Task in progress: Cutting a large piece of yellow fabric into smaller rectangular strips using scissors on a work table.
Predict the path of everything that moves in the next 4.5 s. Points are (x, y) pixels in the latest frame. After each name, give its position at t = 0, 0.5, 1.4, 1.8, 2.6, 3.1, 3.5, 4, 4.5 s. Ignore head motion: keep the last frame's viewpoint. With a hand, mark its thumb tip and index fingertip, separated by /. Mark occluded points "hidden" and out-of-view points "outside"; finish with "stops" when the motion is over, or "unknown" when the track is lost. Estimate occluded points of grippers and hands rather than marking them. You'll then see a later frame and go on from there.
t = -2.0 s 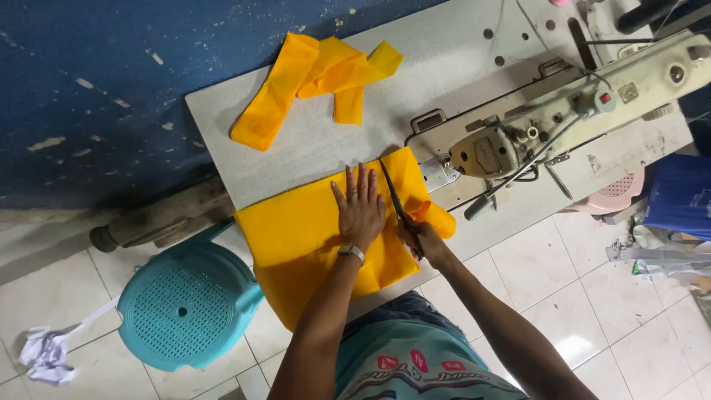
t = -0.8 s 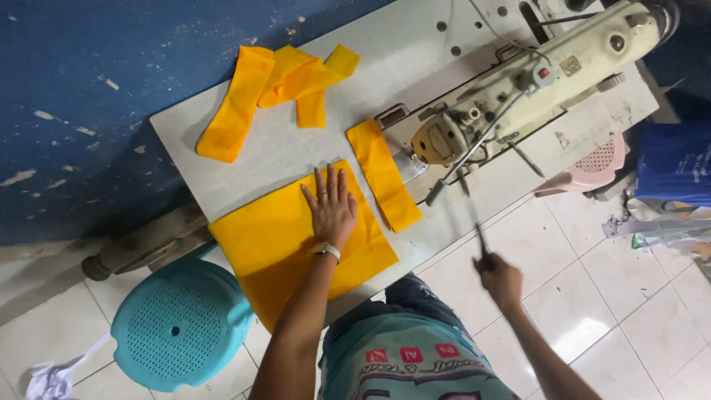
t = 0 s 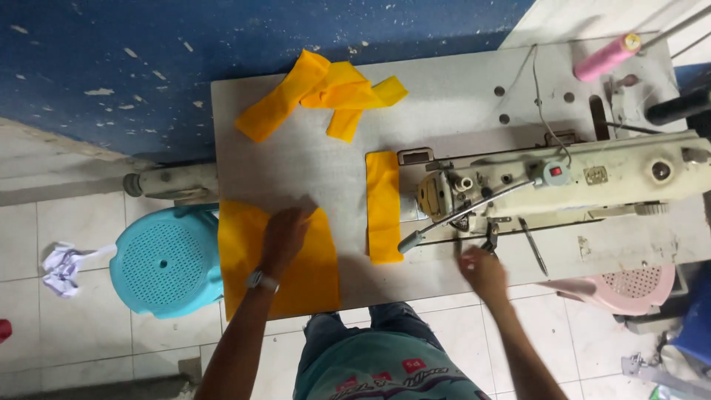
large yellow fabric piece: (278, 261) (252, 288) (204, 342) (256, 363) outside (674, 266) (556, 171) (494, 204) (505, 195)
yellow fabric strip: (383, 207) (361, 191) (295, 91) stops
left hand: (308, 222)/(305, 214) (200, 279)/(193, 273) (241, 377)/(228, 345) (219, 357)/(221, 348) outside (443, 131)/(432, 142) (413, 74)/(407, 86) (390, 153)/(384, 154) (416, 146)/(398, 149)
right hand: (459, 262)/(462, 257) (353, 198)/(360, 182) (255, 346)/(248, 332) (370, 377)/(362, 359) outside outside outside (655, 118)/(649, 126) (639, 115)/(635, 115)

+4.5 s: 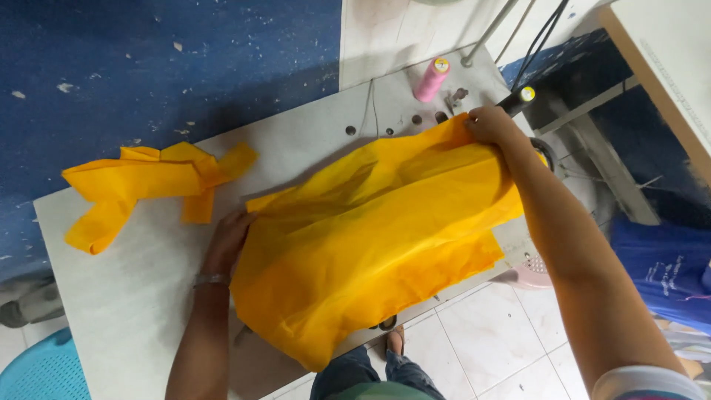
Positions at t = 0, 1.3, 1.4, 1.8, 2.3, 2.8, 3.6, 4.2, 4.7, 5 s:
large yellow fabric piece: (372, 228) (408, 252) (402, 253) (384, 226) (377, 235) (428, 316) outside outside (166, 377) (178, 361)
left hand: (260, 209)/(253, 212) (268, 297)/(262, 277) (264, 299)/(252, 281) (262, 309)/(233, 289) (258, 294)/(237, 265) outside/(228, 390) outside outside outside/(11, 386) (24, 356)/(27, 338)
right hand: (468, 120)/(468, 120) (546, 167)/(552, 161) (540, 169)/(552, 156) (538, 158)/(545, 154) (540, 158)/(540, 170) (673, 211)/(676, 219) outside outside outside (307, 381)/(324, 367)

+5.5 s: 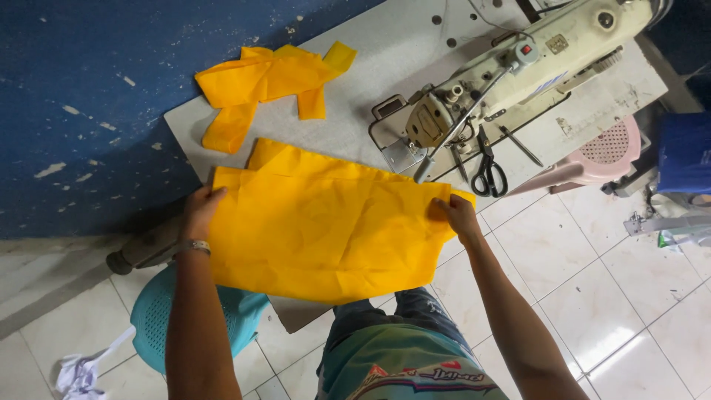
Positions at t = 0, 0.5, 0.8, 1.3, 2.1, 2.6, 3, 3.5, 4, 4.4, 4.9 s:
large yellow fabric piece: (331, 224) (346, 229) (342, 234) (348, 243) (323, 260) (285, 371) outside outside outside (308, 237) (310, 253)
left hand: (228, 188)/(224, 191) (284, 250)/(278, 250) (336, 298)/(332, 283) (352, 330)/(347, 309) (297, 368)/(285, 360) outside unknown
right hand: (438, 197)/(438, 204) (388, 268)/(391, 271) (334, 304)/(340, 315) (348, 329)/(341, 319) (361, 268)/(347, 246) (328, 378)/(307, 382) outside outside (260, 373)/(264, 358) (391, 249)/(392, 262) (424, 235)/(424, 246)

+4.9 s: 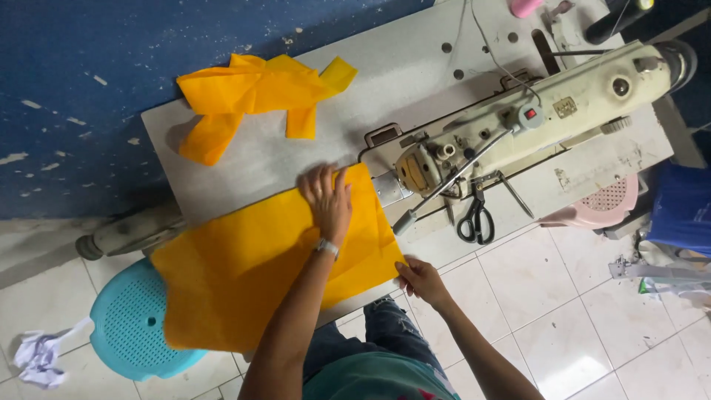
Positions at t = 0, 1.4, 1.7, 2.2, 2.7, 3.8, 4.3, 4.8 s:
large yellow fabric piece: (278, 261) (285, 245) stops
black scissors: (477, 209) (481, 234) (435, 327) (411, 340) (402, 344) (386, 327) stops
left hand: (347, 187)/(345, 173) (338, 251)/(334, 234) (344, 252)/(334, 232) (347, 257)/(335, 234) (357, 259)/(340, 234) (351, 258)/(338, 233) stops
right hand: (395, 259)/(394, 271) (471, 257)/(473, 250) (425, 329)/(421, 339) (402, 348)/(411, 358) (396, 351)/(408, 360) (382, 335)/(395, 341) (388, 338)/(396, 341) (392, 339)/(398, 344)

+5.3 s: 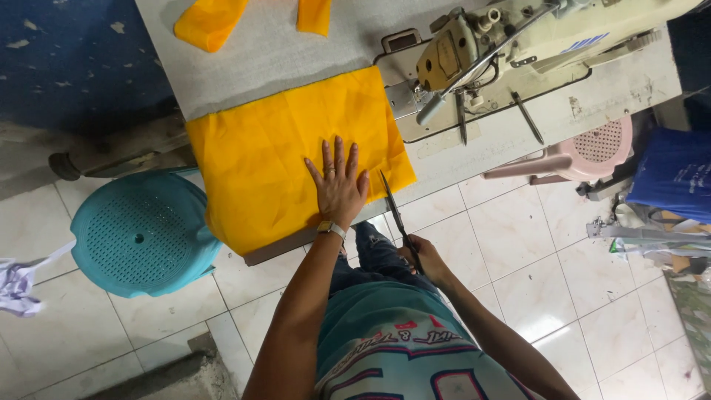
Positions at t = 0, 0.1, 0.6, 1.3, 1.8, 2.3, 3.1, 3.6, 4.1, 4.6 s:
black scissors: (400, 222) (399, 221) (397, 219) (394, 208) (393, 202) (387, 190) (384, 176) (378, 163) (376, 155) (376, 155)
right hand: (395, 249)/(402, 252) (394, 248)/(400, 251) (391, 245)/(397, 248) (389, 234)/(396, 239) (389, 227)/(395, 232) (385, 214)/(387, 217) (380, 198)/(385, 205) (373, 182)/(378, 192) (368, 172)/(376, 184) (369, 172)/(376, 184)

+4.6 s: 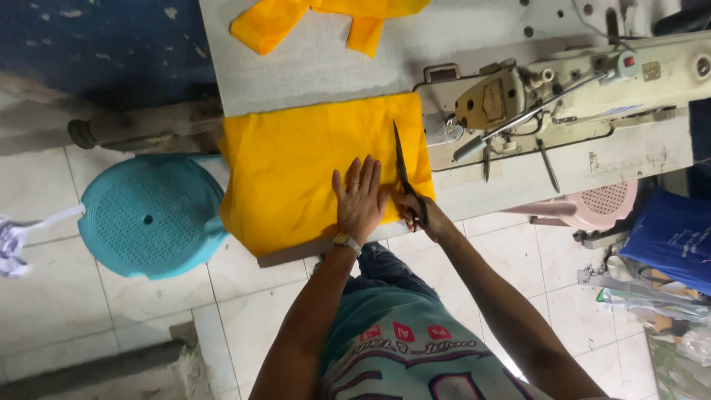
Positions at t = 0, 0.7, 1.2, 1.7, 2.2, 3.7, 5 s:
large yellow fabric piece: (324, 173) (324, 173) (324, 173) (324, 173) (324, 173) (324, 173) (247, 169)
black scissors: (404, 179) (404, 179) (402, 163) (401, 148) (402, 153) (412, 132) (519, 165)
left hand: (384, 187)/(380, 160) (381, 148)/(381, 124) (380, 148)/(381, 123) (380, 146)/(383, 120) (381, 145)/(384, 119) (385, 146)/(386, 122) (198, 133)/(186, 140)
right hand: (396, 194)/(400, 206) (392, 198)/(396, 207) (388, 187)/(394, 194) (388, 172)/(393, 181) (390, 172)/(394, 186) (403, 160)/(405, 166) (411, 157)/(434, 144)

